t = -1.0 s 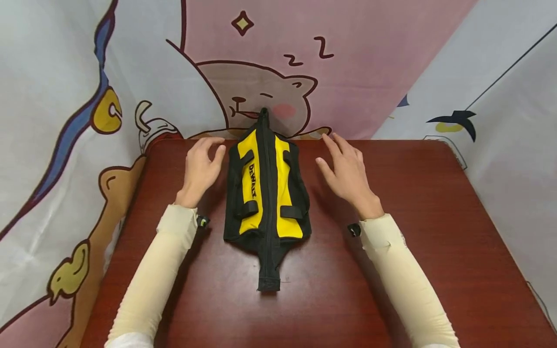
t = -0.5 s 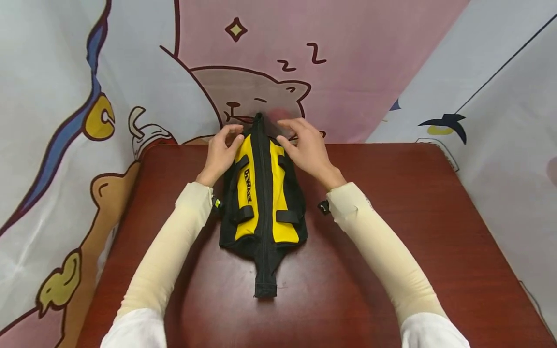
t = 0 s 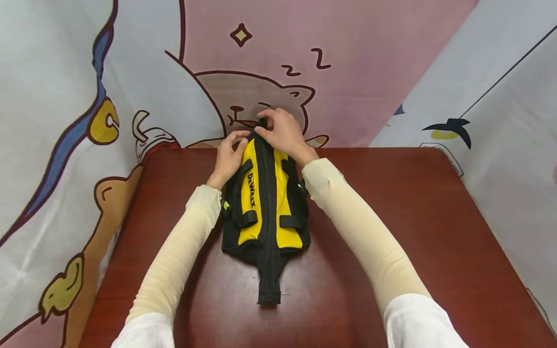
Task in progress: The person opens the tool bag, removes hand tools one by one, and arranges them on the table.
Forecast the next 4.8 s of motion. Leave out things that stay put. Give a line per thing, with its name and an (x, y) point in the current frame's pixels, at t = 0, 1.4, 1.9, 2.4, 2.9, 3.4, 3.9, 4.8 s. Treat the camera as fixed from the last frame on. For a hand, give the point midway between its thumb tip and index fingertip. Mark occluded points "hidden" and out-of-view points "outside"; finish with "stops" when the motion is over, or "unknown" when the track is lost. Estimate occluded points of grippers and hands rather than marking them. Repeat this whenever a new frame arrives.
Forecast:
right hand: (263, 122) (266, 120) (267, 124) (268, 138) (272, 155) (274, 177) (277, 207) (277, 257)

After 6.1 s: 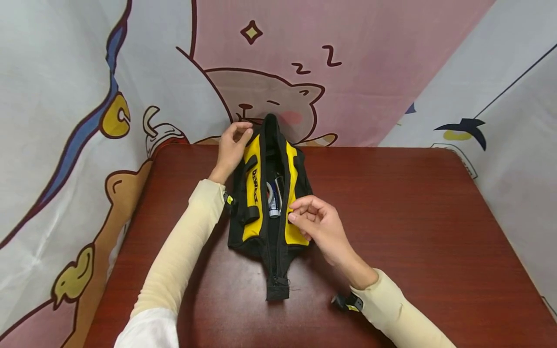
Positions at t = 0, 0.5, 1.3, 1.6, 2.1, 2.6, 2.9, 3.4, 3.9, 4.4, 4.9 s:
left hand: (257, 128) (268, 132) (262, 148) (251, 147) (228, 148) (230, 154) (234, 157) (243, 166) (244, 174) stops
right hand: (296, 214) (291, 190) (299, 193) (311, 195) (332, 196) (327, 196) (324, 196) (320, 195) (320, 181) (294, 165) (261, 168)

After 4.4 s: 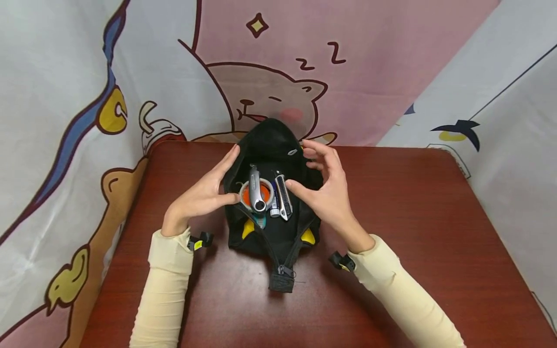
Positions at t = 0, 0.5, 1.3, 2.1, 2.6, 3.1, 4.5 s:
silver folding utility knife: (256, 189) (256, 189) (255, 186) (253, 186) (253, 185) (254, 185) (281, 163)
right hand: (300, 162) (265, 166) (256, 182) (252, 182) (254, 184) (257, 185) (283, 163)

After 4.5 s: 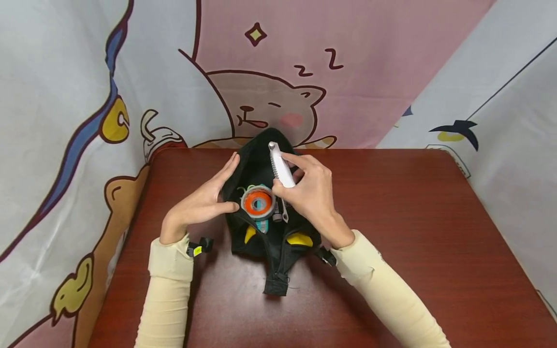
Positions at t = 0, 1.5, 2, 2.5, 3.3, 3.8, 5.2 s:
silver folding utility knife: (281, 167) (336, 186) (331, 193) (329, 196) (330, 198) stops
right hand: (284, 167) (340, 185) (336, 192) (333, 195) (335, 195) (341, 183) (270, 176)

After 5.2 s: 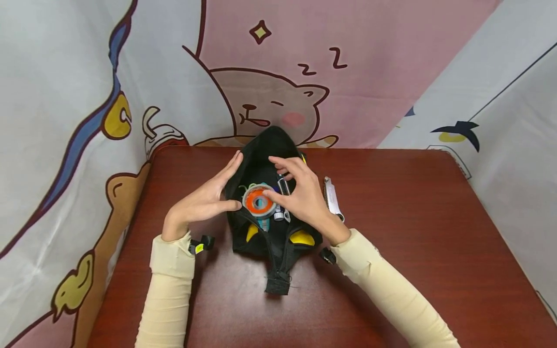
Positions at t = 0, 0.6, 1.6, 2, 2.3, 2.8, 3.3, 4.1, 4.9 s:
white tape roll: (259, 200) (259, 200) (258, 200) (258, 201) (259, 199) (264, 193) (271, 192) (301, 177) (349, 178)
right hand: (272, 175) (263, 187) (261, 198) (262, 197) (264, 195) (271, 190) (276, 189) (309, 175) (357, 176)

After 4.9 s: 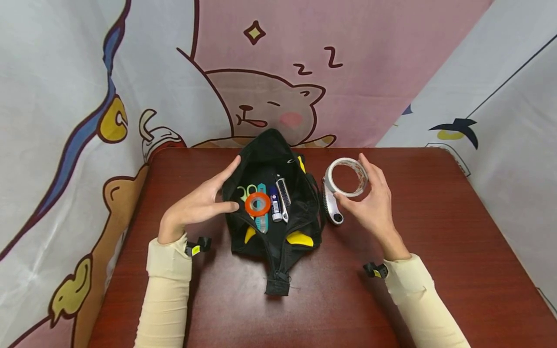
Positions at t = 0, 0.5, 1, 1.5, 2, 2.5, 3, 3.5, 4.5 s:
white tape roll: (346, 178) (356, 185) (357, 192) (356, 198) stops
right hand: (354, 175) (364, 182) (365, 189) (362, 195) (360, 196) (359, 196) (367, 185) (360, 176) (289, 176)

